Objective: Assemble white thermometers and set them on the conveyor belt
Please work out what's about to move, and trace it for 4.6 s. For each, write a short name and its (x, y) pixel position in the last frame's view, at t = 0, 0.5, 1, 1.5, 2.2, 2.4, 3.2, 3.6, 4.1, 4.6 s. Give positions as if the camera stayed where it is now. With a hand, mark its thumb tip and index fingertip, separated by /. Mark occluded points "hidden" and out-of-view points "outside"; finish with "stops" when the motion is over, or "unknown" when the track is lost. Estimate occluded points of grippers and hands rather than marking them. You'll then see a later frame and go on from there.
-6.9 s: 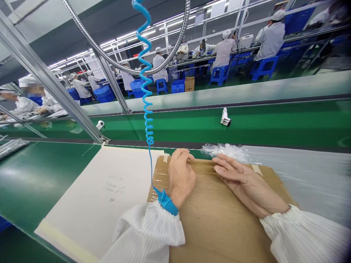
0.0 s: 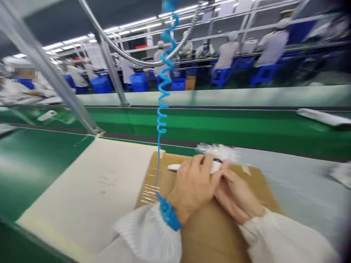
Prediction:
white thermometer: (199, 167) (255, 175) (252, 178) (251, 178) (163, 122) (160, 120) (111, 119) stops
left hand: (228, 171)/(221, 158) (227, 174)/(221, 172) (246, 199)/(231, 179) (247, 199)/(231, 180) (164, 122)/(161, 123) (162, 124)/(157, 122) (196, 164)/(199, 165) (192, 161)/(197, 163) (185, 168)/(197, 160) (186, 165)/(198, 160)
right hand: (217, 160)/(212, 160) (236, 151)/(219, 152) (232, 154)/(211, 154) (231, 154)/(211, 155) (220, 159)/(216, 152) (219, 159)/(217, 152) (217, 166)/(215, 154) (217, 169)/(215, 155) (217, 170)/(216, 156) (219, 165)/(217, 160)

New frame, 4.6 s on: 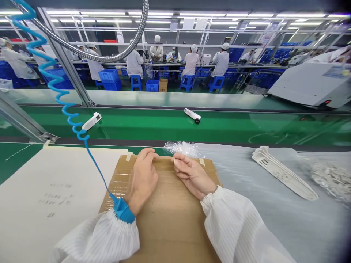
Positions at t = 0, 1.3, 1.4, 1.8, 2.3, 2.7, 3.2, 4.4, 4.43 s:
white thermometer: (192, 115) (168, 120) (155, 131) (159, 156) (154, 153) (156, 155) (148, 152) (151, 154) (151, 154)
white thermometer front cover: hidden hidden hidden (263, 183) (263, 183) (263, 183) (263, 183) (158, 156) (160, 157)
left hand: (148, 166)/(159, 159) (151, 160)/(157, 155) (149, 157)/(151, 145) (166, 163)/(169, 165) (161, 158)/(163, 160) (164, 160)/(166, 157) (153, 155)/(155, 156) (167, 157)/(163, 161) (166, 155)/(162, 160)
right hand: (175, 161)/(175, 157) (172, 123)/(171, 124) (165, 126)/(166, 129) (183, 145)/(182, 145) (175, 155)/(176, 160) (164, 149)/(168, 156) (194, 151)/(196, 151) (169, 150)/(169, 140) (172, 150)/(171, 141)

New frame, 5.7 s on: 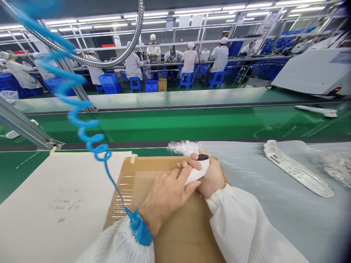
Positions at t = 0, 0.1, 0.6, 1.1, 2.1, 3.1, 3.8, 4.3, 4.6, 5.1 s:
white thermometer: hidden hidden hidden hidden (130, 124) (75, 128) stops
left hand: (195, 182)/(192, 166) (189, 177)/(186, 165) (180, 165)/(178, 154) (166, 153)/(170, 168) (131, 128)/(127, 129) (157, 161)/(159, 160) stops
right hand: (202, 143)/(197, 157) (200, 142)/(194, 155) (177, 152)/(172, 156) (186, 147)/(178, 148) (176, 159)/(176, 150) (183, 152)/(185, 147) (180, 159)/(183, 148) (180, 155)/(182, 149) (180, 158)/(182, 150) (179, 160)/(182, 150)

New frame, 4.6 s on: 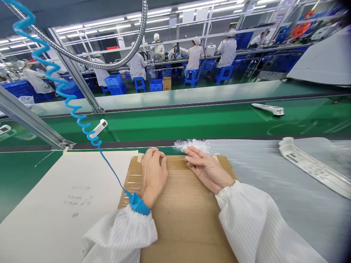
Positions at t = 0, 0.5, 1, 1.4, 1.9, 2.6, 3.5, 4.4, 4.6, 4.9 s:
left hand: (163, 159)/(166, 159) (162, 158)/(165, 159) (162, 158)/(165, 159) (162, 158)/(166, 158) (160, 155)/(165, 154) (160, 157)/(166, 166) (160, 161)/(165, 164) stops
right hand: (187, 157)/(189, 148) (186, 159)/(188, 149) (191, 147)/(188, 148) (189, 148)/(187, 150) (189, 149)/(187, 151) (188, 151)/(187, 153) (187, 153)/(188, 151) (186, 156)/(189, 152) (185, 159)/(189, 152) (184, 157)/(187, 156)

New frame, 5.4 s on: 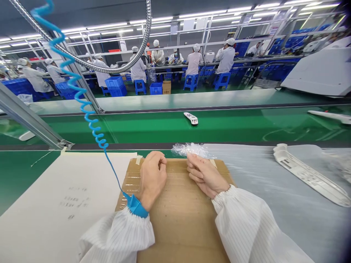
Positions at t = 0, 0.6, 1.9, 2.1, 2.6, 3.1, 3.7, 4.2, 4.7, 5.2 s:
white thermometer: (191, 118) (191, 118) (184, 150) (174, 148) (169, 148) (178, 148) (169, 154) (182, 155) (199, 173) (172, 164)
white thermometer front cover: (310, 175) (310, 175) (310, 175) (310, 175) (298, 167) (269, 149) (180, 158) hidden hidden hidden
left hand: (159, 163)/(165, 165) (159, 164)/(164, 165) (168, 159)/(169, 162) (160, 155)/(163, 158) (161, 151)/(165, 158) (175, 159)/(172, 154) (178, 156)/(172, 161) (180, 163)/(180, 153) (201, 185)/(196, 168) (186, 166)/(180, 152)
right hand: (187, 152)/(192, 163) (194, 119)/(195, 116) (186, 156)/(186, 163) (205, 147)/(204, 151) (287, 161)/(288, 162) (256, 150)/(256, 144) (189, 157)/(184, 145) (188, 157)/(185, 148) (209, 147)/(203, 158) (188, 152)/(177, 155)

